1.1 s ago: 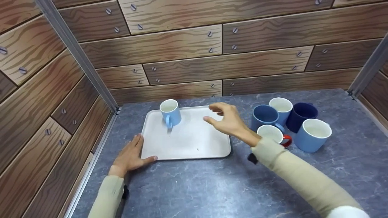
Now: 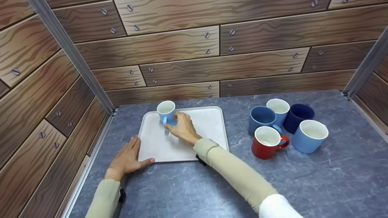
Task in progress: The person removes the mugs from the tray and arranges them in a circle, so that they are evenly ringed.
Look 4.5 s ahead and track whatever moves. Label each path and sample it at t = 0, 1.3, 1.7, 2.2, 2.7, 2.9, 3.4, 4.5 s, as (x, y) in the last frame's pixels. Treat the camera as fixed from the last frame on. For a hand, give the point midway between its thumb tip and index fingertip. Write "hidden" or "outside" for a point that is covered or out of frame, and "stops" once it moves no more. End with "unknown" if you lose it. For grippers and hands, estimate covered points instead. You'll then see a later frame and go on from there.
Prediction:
light blue mug with white interior: (167, 114) (167, 112) (169, 112) (178, 114) (187, 120) (190, 121) (205, 129) (231, 148)
right hand: (175, 124) (174, 126) (178, 125) (189, 126) (201, 133) (206, 135) (221, 142) (247, 162)

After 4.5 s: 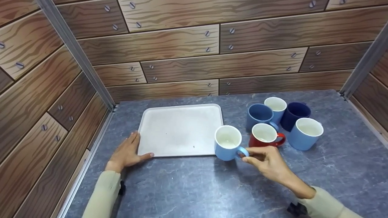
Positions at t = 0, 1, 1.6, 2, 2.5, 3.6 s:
light blue mug with white interior: (228, 143) (255, 157) (265, 162) (277, 162) (286, 154) (289, 148)
right hand: (244, 157) (273, 171) (285, 176) (296, 176) (304, 169) (311, 154)

